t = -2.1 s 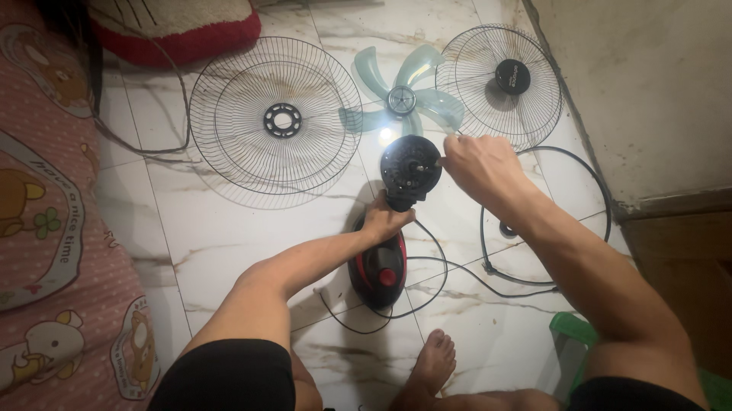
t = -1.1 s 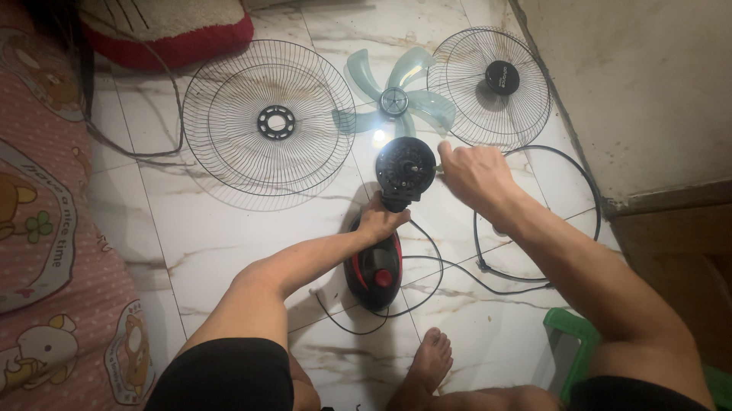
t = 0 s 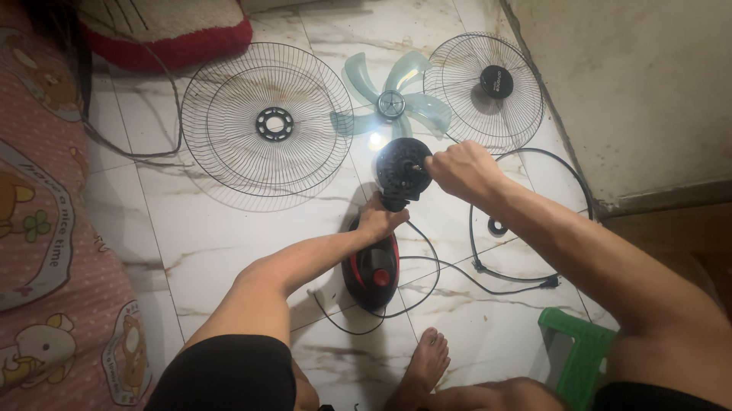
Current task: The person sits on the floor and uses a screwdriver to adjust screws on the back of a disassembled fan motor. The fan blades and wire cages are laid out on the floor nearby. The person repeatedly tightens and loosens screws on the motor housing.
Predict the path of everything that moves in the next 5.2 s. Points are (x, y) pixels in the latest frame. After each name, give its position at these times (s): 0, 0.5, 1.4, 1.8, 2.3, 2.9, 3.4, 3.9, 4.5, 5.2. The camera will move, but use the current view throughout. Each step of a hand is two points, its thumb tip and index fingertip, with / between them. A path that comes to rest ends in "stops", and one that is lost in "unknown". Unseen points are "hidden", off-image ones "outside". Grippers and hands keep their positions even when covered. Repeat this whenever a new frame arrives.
green-handled screwdriver: (422, 167) (418, 165) hidden hidden (430, 168) (443, 177) (434, 193) hidden hidden hidden
right hand: (440, 167)/(445, 169) (439, 169)/(440, 171) (431, 173)/(434, 172) (431, 175)/(433, 174) (431, 168)/(440, 172) (444, 185)/(446, 181) (434, 201)/(440, 195) (410, 185)/(413, 185) (422, 186)/(421, 181) (420, 178)/(423, 176)

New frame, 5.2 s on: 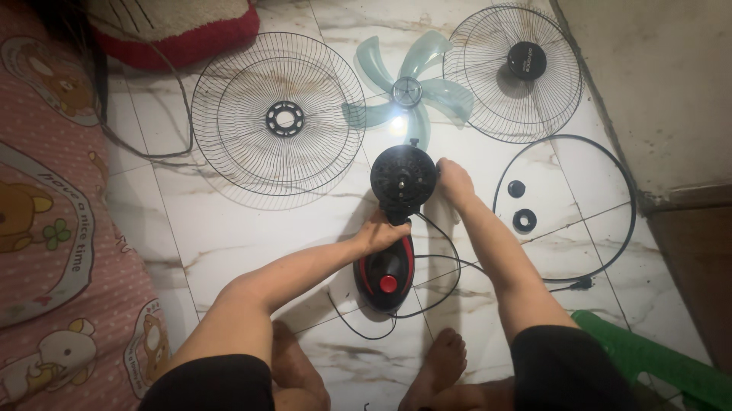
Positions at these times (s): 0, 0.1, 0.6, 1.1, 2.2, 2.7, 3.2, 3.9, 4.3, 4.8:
left hand: (408, 225)/(406, 219) (408, 225)/(406, 219) (411, 228)/(409, 218) (409, 229)/(410, 207) (408, 230)/(411, 209) (406, 229)/(412, 212) (409, 227)/(408, 202) stops
right hand: (436, 173)/(439, 170) (439, 167)/(441, 166) (451, 138)/(449, 133) (419, 132)/(414, 137) (418, 162)/(416, 154) (406, 167)/(408, 165) (404, 162)/(406, 157) (408, 163)/(412, 160) (408, 161)/(408, 141) (408, 159)/(406, 146)

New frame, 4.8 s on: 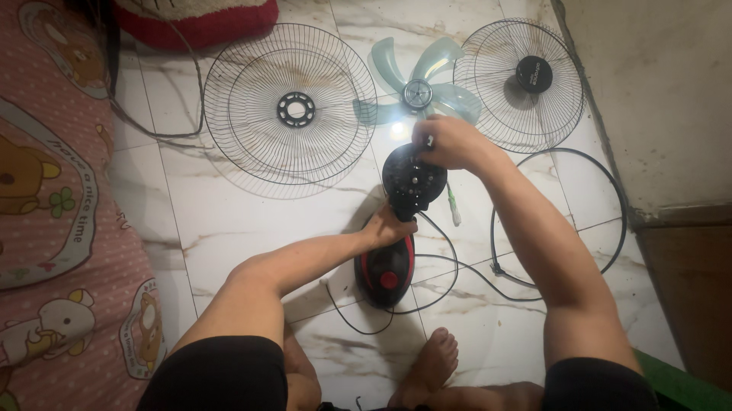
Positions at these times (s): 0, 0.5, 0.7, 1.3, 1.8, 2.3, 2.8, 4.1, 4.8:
right hand: (419, 158)/(418, 146) (420, 158)/(418, 159) (419, 161)/(419, 159) (421, 160)/(423, 160) (423, 159)/(424, 154) (426, 161)/(425, 155) (420, 158)/(421, 146) (426, 160)/(423, 146) (422, 157)/(421, 138)

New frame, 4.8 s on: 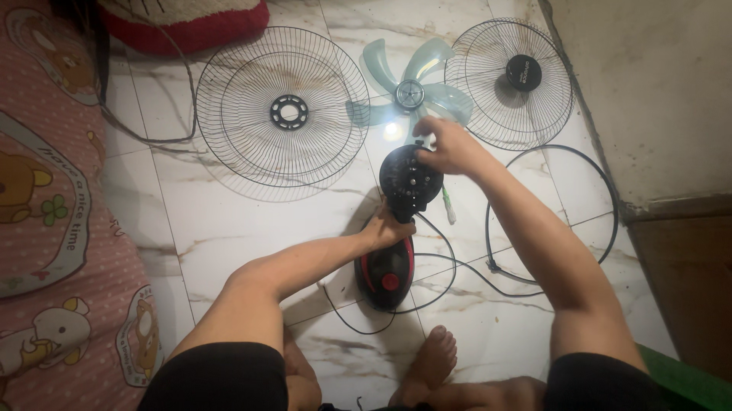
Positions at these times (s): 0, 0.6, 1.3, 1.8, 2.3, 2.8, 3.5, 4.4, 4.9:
black and red fan body with motor: (400, 218) (399, 218) (401, 217) (401, 217) (401, 216) (401, 216) (390, 197) stops
green-handled screwdriver: (448, 203) (448, 203) (448, 203) (448, 203) (448, 203) (447, 196) (478, 151) (428, 145) (424, 146)
left hand: (411, 226)/(403, 196) (411, 227)/(406, 202) (412, 226)/(412, 205) (410, 227)/(413, 204) (413, 227)/(410, 206) (412, 223)/(409, 205) (404, 201)/(388, 186) (405, 203)/(399, 190) (406, 204)/(400, 193)
right hand: (416, 156)/(415, 137) (416, 161)/(420, 158) (418, 160)/(419, 154) (416, 159)/(418, 144) (452, 176)/(461, 178) (445, 202)/(455, 199) (480, 159)/(484, 145) (440, 149)/(441, 140) (439, 149)/(440, 140)

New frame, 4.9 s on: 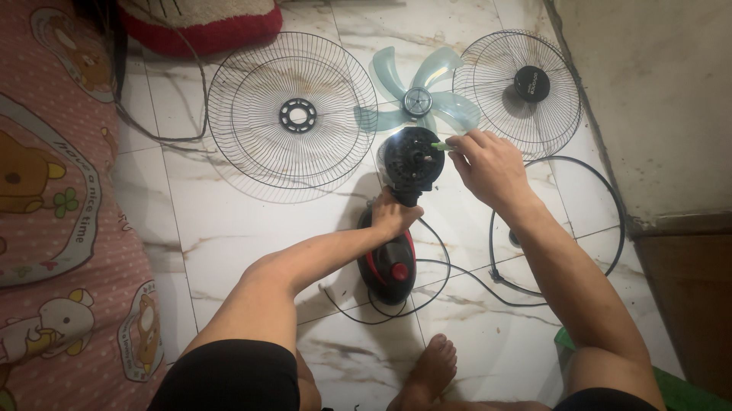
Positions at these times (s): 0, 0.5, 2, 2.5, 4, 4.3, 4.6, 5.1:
green-handled screwdriver: (443, 146) (440, 149) (440, 148) (436, 148) (425, 150) (432, 147) stops
right hand: (452, 154)/(453, 145) (450, 155)/(451, 148) (451, 155)/(451, 146) (446, 151)/(439, 148) (446, 140)/(451, 133) (441, 143)/(463, 134) (451, 139)/(465, 143) (456, 146)/(466, 144)

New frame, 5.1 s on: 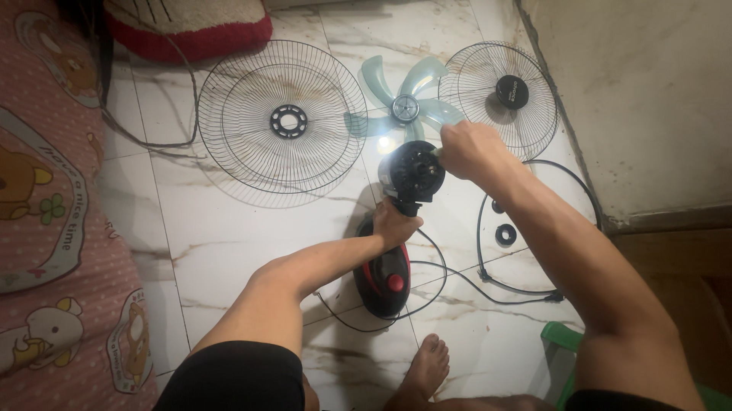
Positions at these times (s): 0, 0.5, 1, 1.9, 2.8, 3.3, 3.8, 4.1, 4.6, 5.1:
green-handled screwdriver: (437, 152) (442, 152) (447, 152) (443, 155) (442, 160) (451, 161) (441, 158) (447, 161) stops
left hand: (417, 217)/(393, 200) (418, 217)/(398, 196) (417, 220)/(405, 203) (418, 222)/(391, 201) (416, 224)/(414, 212) (418, 225)/(417, 216) (418, 225)/(410, 214) (419, 225)/(416, 218) stops
right hand: (449, 153)/(458, 151) (443, 146)/(446, 145) (449, 155)/(460, 141) (455, 153)/(453, 149) (448, 159)/(463, 165) (452, 165)/(459, 163) (453, 161)/(455, 155) (449, 157)/(461, 166) stops

